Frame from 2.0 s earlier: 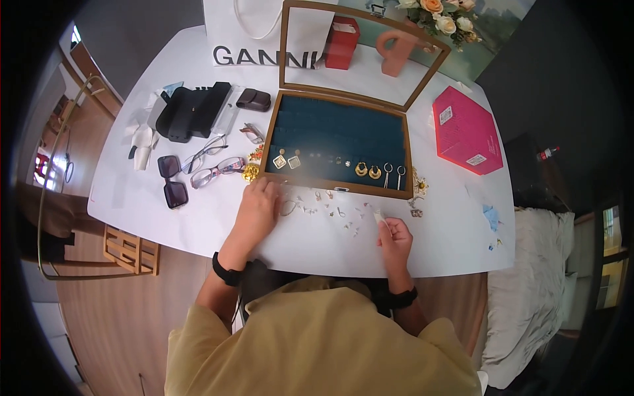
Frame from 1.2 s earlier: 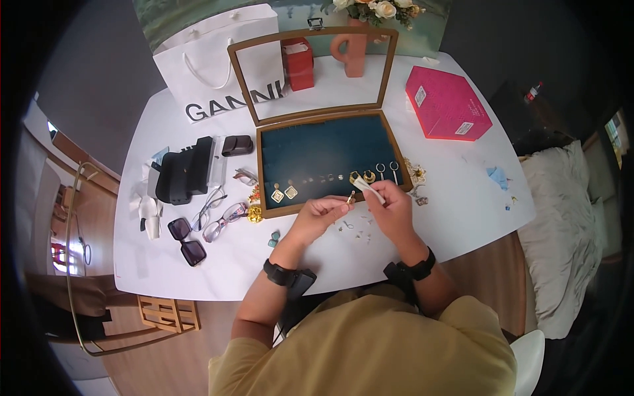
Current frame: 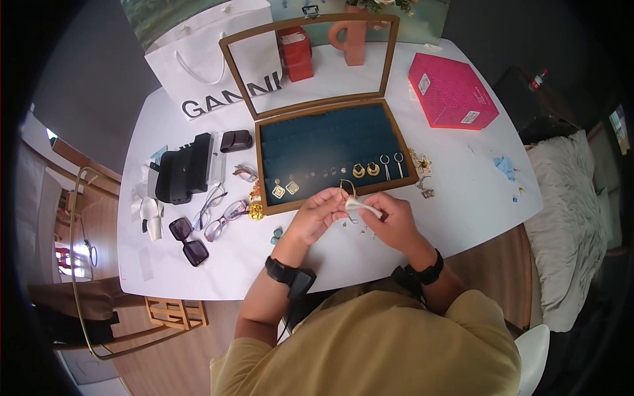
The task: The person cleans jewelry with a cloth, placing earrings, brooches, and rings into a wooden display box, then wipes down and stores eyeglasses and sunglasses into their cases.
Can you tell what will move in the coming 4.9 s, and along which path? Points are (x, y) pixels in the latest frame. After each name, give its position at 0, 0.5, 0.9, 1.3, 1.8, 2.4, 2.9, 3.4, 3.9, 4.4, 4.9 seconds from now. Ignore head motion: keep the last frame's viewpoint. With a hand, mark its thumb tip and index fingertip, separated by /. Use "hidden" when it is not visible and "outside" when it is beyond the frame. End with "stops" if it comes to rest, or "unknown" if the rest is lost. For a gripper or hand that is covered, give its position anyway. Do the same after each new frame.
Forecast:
small white cleaning brush: (363, 207) (389, 209) (389, 209) (389, 208) (390, 208) (389, 210) (380, 219) (355, 230) (364, 227) (383, 210) (390, 208)
thin gold hoop earring: (347, 188) (346, 194) hidden hidden hidden (277, 167) stops
thin gold hoop earring: (300, 232) (300, 232) (300, 232) (300, 232) (300, 232) (310, 232) (320, 231) (337, 238) (338, 236) (333, 229) (291, 157)
left hand: (336, 196)/(345, 196) (337, 196)/(344, 200) (300, 176)/(293, 179) (284, 167)/(271, 170) (283, 166)/(269, 169) (303, 239)/(296, 236) (320, 238)/(321, 236) (332, 245)/(336, 242) (326, 239)/(333, 241) (323, 232)/(329, 233) (295, 161)/(287, 163)
right hand: (364, 208)/(368, 203) (387, 212)/(390, 211) (388, 212)/(391, 211) (388, 212)/(392, 210) (387, 212)/(391, 210) (387, 212)/(389, 211) (374, 223)/(377, 220) (353, 238)/(357, 231) (359, 237)/(364, 232) (382, 213)/(387, 211) (387, 211)/(390, 210)

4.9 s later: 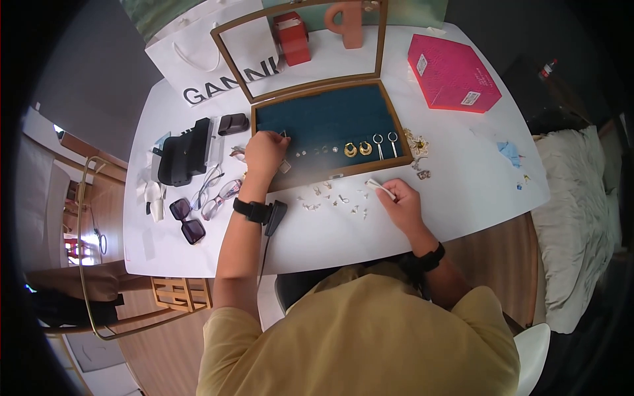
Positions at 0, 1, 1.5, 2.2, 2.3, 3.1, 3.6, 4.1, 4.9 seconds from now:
small white cleaning brush: (381, 188) (381, 188) (381, 188) (380, 188) (380, 188) (380, 189) (377, 188) (368, 173) (386, 179)
teal square earring: (270, 209) (270, 209) (270, 209) (270, 209) (274, 209) (312, 189) (338, 175) (348, 179) (346, 180)
left hand: (287, 140)/(279, 143) (276, 143)/(268, 145) (276, 141)/(264, 146) (276, 217)/(270, 205) (277, 215)/(272, 204) (319, 157)/(326, 158) (342, 181)/(347, 170) (347, 188)/(356, 173) (345, 183)/(352, 175)
right hand: (378, 191)/(382, 190) (378, 191)/(383, 190) (377, 191)/(382, 189) (377, 191)/(381, 190) (376, 191)/(381, 190) (376, 191)/(382, 190) (374, 192)/(378, 190) (362, 179)/(367, 178) (380, 183)/(385, 182)

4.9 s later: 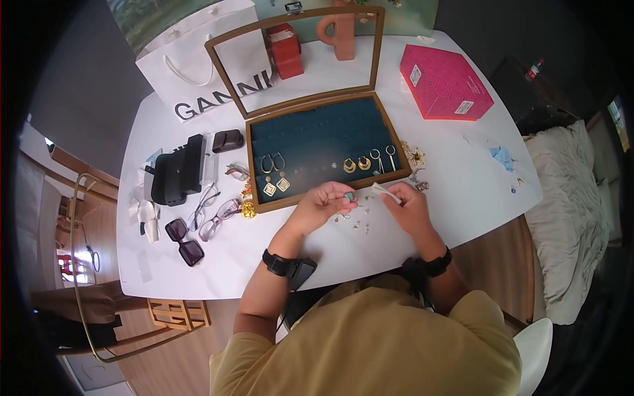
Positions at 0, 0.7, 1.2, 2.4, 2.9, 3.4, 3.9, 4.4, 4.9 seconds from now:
small white cleaning brush: (386, 193) (389, 197) (389, 197) (390, 198) (388, 197) (372, 193) (377, 191) (389, 194) (386, 198)
teal square earring: (349, 197) hidden hidden (289, 155) stops
teal square earring: (375, 172) (375, 172) (375, 172) (379, 167) (357, 185) (356, 197) (352, 190) (344, 188) hidden
left hand: (347, 200)/(354, 191) (290, 159)/(292, 152) (289, 159)/(291, 145) (375, 169)/(382, 164) (355, 187)/(361, 180) (357, 204)/(363, 191) (350, 197)/(358, 186) (339, 190)/(350, 180) (335, 180)/(341, 174)

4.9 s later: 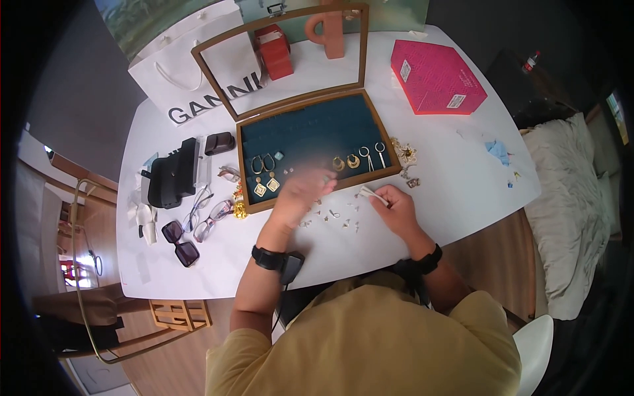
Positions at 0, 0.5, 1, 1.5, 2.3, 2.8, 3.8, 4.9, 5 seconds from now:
left hand: (322, 179)/(328, 173) (290, 161)/(294, 153) (289, 158)/(291, 149) (283, 162)/(279, 152) (289, 160)/(292, 158) (297, 152)/(296, 148) (292, 156)/(296, 149) (277, 159)/(282, 147) (274, 161)/(277, 150)

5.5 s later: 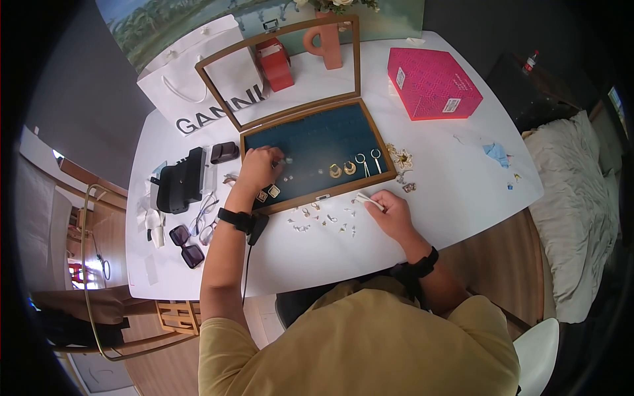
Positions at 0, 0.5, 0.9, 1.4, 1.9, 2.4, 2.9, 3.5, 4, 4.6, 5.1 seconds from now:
small white cleaning brush: (371, 200) (371, 200) (374, 199) (372, 199) (372, 199) (372, 200) (356, 207) (350, 188) (361, 209) (379, 204) (379, 205)
left hand: (279, 167)/(281, 160) (286, 167)/(283, 154) (306, 215)/(309, 208) (305, 219)/(303, 212) (303, 217)/(298, 216) (306, 216)/(302, 211) (325, 191)/(331, 191) (323, 192)/(329, 194) (324, 192)/(330, 191) (296, 158)/(301, 154) (302, 158)/(309, 156)
right hand: (367, 204)/(371, 203) (367, 204)/(372, 202) (368, 203)/(374, 200) (368, 204)/(372, 200) (368, 204)/(372, 200) (367, 204)/(371, 201) (352, 211)/(356, 206) (345, 196)/(349, 191) (358, 214)/(362, 210) (375, 208)/(378, 205) unknown

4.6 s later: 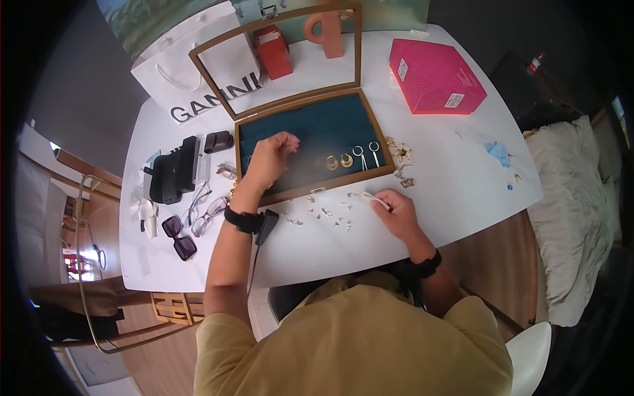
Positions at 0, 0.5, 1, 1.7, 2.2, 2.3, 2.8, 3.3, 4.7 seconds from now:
left hand: (291, 149)/(296, 145) (297, 149)/(305, 147) (292, 146)/(300, 141) (300, 186)/(302, 180) (297, 212)/(304, 206) (297, 212)/(301, 207) (301, 210)/(298, 208) (304, 208)/(301, 204) (304, 142)/(303, 145)

